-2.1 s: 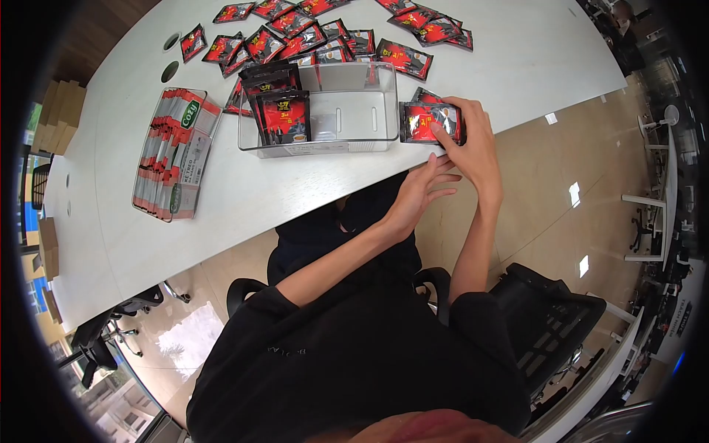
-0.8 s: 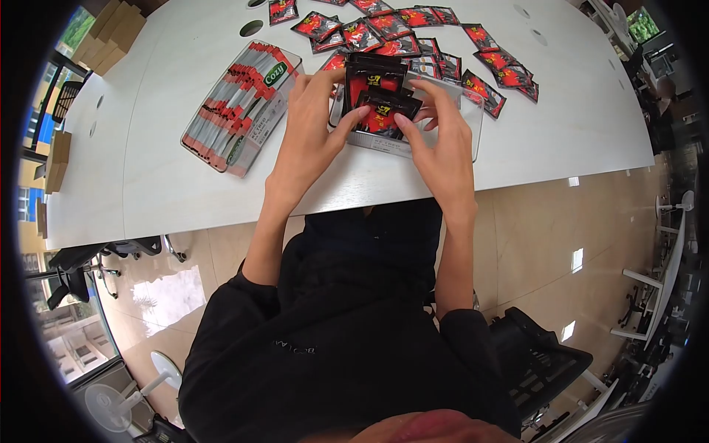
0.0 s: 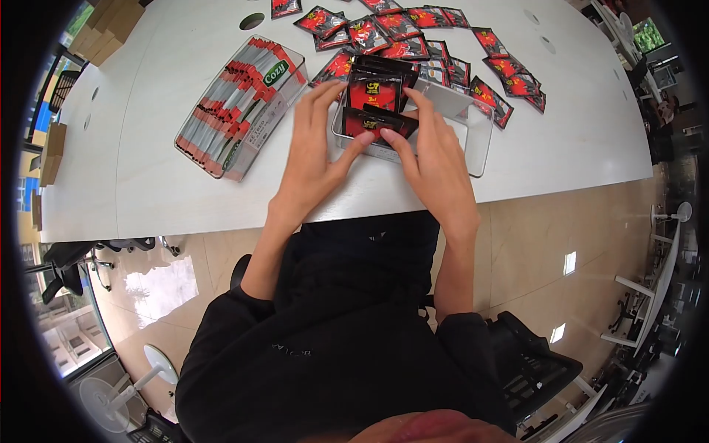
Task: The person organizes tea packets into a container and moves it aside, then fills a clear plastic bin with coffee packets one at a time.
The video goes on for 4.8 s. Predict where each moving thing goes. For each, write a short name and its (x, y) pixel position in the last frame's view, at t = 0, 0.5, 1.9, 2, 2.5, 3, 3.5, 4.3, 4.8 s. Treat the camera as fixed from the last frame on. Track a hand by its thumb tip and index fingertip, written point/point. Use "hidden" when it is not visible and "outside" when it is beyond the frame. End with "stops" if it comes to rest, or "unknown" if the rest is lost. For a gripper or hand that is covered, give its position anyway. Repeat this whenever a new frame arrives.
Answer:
red and black coffee packet: (492, 102) (492, 102) (492, 102) (492, 102) (492, 102) (492, 102) (485, 112) (487, 125) (510, 130)
left hand: (370, 137)/(342, 85) (375, 146)/(327, 96) (366, 145)/(337, 103) (364, 146)/(339, 106) (354, 173)/(337, 123) (320, 176)/(295, 125) (339, 184)/(316, 139) (347, 175)/(326, 137) (344, 176)/(321, 141)
right hand: (388, 131)/(410, 92) (373, 137)/(405, 83) (398, 135)/(418, 89) (452, 139)/(462, 119) (463, 167)/(477, 142) (503, 147)/(482, 128) (486, 132)/(492, 119) (495, 132)/(499, 128) (521, 134)/(524, 123)

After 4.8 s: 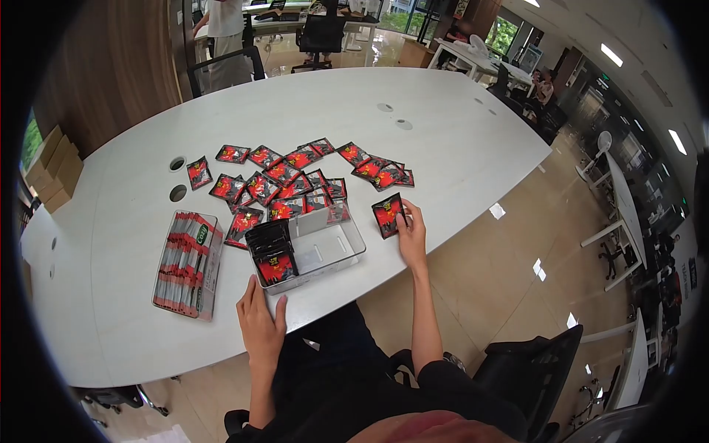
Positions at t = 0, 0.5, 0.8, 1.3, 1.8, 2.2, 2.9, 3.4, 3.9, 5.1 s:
clear plastic bin: (308, 245) (308, 245) (308, 245) (308, 245) (308, 245) (308, 245) (308, 245) (308, 245) (305, 236) (286, 221)
red and black coffee packet: (389, 215) (385, 214) (387, 213) (418, 210) (278, 273) (278, 277) (262, 243) stops
bunch of red and black coffee packets: hidden hidden (315, 180) (315, 180) (315, 180) (315, 180) (314, 180) (318, 182) (317, 180) (348, 162)
left hand: (281, 300)/(256, 280) (280, 301)/(254, 282) (281, 300)/(256, 281) (280, 297)/(255, 278) (281, 299)/(255, 275) (281, 299)/(255, 274) (281, 299)/(255, 275) (291, 286)/(236, 232) (297, 275)/(242, 210) (283, 256)/(229, 212)
right hand: (397, 213)/(397, 204) (390, 219)/(391, 216) (393, 217)/(399, 214) (422, 219)/(429, 225) (297, 273)/(292, 252) (297, 274)/(292, 266) (311, 190)/(315, 170) (322, 188)/(322, 170) (329, 178)/(327, 170) (356, 166)/(364, 145)

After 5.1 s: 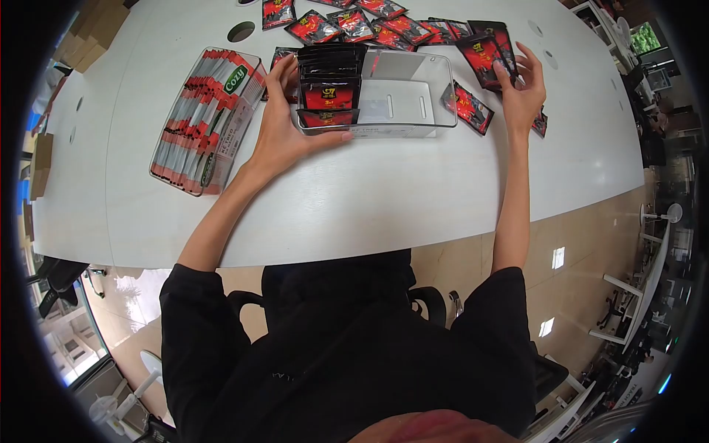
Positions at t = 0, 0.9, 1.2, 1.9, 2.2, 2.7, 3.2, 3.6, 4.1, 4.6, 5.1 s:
bunch of red and black coffee packets: (487, 55) (356, 63) (328, 149) (335, 156) (336, 159) (338, 167) (337, 169) (336, 179) (360, 162) (416, 71) (383, 70)
left hand: (351, 140)/(290, 57) (346, 191)/(304, 124) (316, 170)/(295, 138) (344, 181)/(331, 130) (345, 180)/(331, 130) (348, 185)/(331, 138) (345, 191)/(326, 128) (334, 181)/(320, 142) (345, 187)/(294, 133) (311, 124)/(295, 103) (325, 132)/(289, 100)
right hand: (492, 64)/(513, 46) (366, 95)/(390, 40) (337, 156)/(349, 125) (339, 179)/(314, 127) (342, 189)/(323, 128) (347, 192)/(328, 142) (334, 211)/(306, 140) (348, 184)/(319, 139) (365, 170)/(361, 149) (416, 75)/(436, 68) (407, 85)/(408, 48)

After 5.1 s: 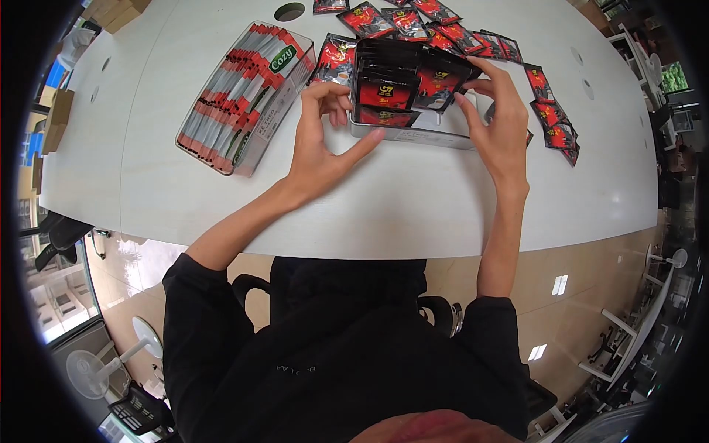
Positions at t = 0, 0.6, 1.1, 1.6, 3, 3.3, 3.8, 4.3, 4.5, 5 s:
red and black coffee packet: (508, 126) (508, 126) (508, 126) (508, 126) (508, 126) (508, 124) (524, 82) (405, 106) (403, 109) (392, 107)
left hand: (376, 131)/(344, 91) (380, 141)/(344, 91) (385, 138)/(343, 92) (383, 138)/(345, 93) (383, 132)/(351, 95) (322, 80)/(348, 98) (339, 86)/(349, 102) (355, 97)/(348, 100) (353, 98)/(345, 95) (369, 122)/(353, 92)
right hand: (463, 97)/(470, 61) (463, 95)/(483, 72) (447, 98)/(480, 53) (451, 94)/(469, 61) (527, 74)/(533, 62) (509, 132)/(520, 117) (522, 83)/(536, 74) (430, 103)/(432, 90) (428, 109)/(427, 100) (409, 112)/(410, 94)

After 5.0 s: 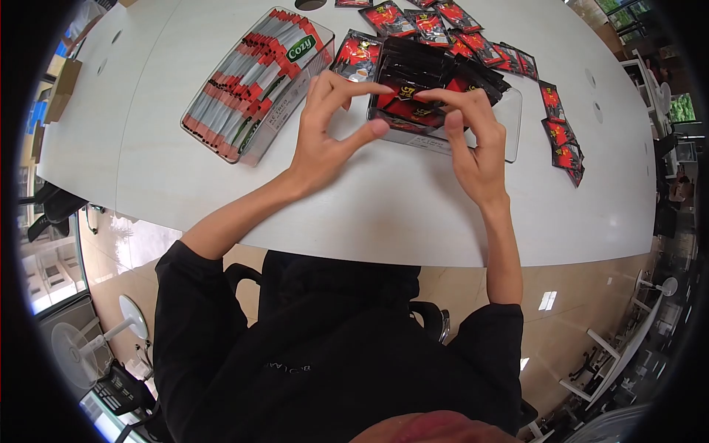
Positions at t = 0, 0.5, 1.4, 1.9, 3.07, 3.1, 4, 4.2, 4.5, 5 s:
bunch of red and black coffee packets: (474, 82) (474, 82) (468, 99) (469, 90) stops
red and black coffee packet: (358, 56) (358, 56) (358, 56) (358, 56) (356, 81) (356, 82) (350, 110) (350, 109) (347, 92) (377, 131)
left hand: (385, 123)/(372, 91) (390, 133)/(371, 101) (348, 76)/(362, 97) (349, 78)/(361, 99) (364, 104)/(361, 67) (365, 105)/(361, 67) (351, 102)/(348, 90) (347, 103)/(348, 90) (341, 98)/(339, 91) (359, 153)/(347, 189)
right hand: (427, 118)/(429, 100) (403, 142)/(415, 102) (507, 107)/(486, 126) (489, 106)/(468, 121) (542, 128)/(506, 126) (542, 127)/(506, 126) (463, 120)/(458, 118) (463, 121)/(459, 119) (463, 122)/(459, 118) (416, 158)/(422, 121)

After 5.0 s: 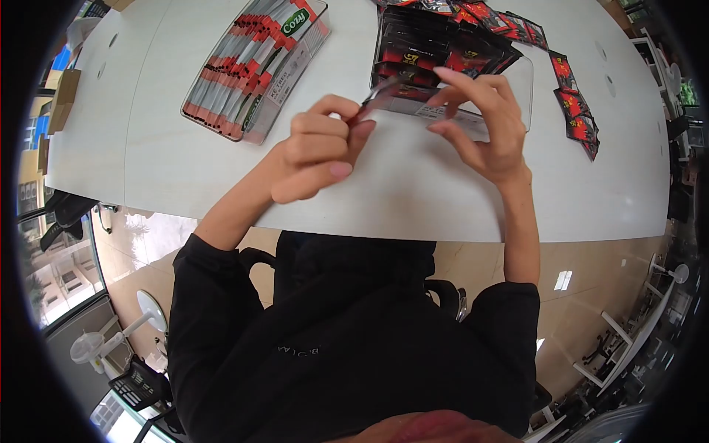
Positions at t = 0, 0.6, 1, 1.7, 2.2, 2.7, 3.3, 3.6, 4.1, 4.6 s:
red and black coffee packet: (378, 97) (417, 145) (478, 106) (479, 89) (470, 83) (465, 84) (461, 72) stops
red and black coffee packet: (563, 70) (563, 70) (563, 70) (563, 70) (563, 70) (563, 70) (563, 70) (563, 70) (547, 89) (552, 91)
left hand: (362, 123)/(348, 158) (386, 143)/(394, 123) (438, 103)/(451, 82) (419, 43)/(400, 8) (347, 45)/(348, 79) (347, 42)/(351, 76) stops
right hand: (423, 126)/(425, 85) (449, 138)/(439, 131) (493, 104)/(502, 98) (530, 58)/(539, 54) (484, 75)/(499, 82) (478, 93)/(472, 111) (570, 79)/(558, 91) (572, 101)/(594, 100) (540, 114)/(564, 75) (561, 94)/(577, 77)

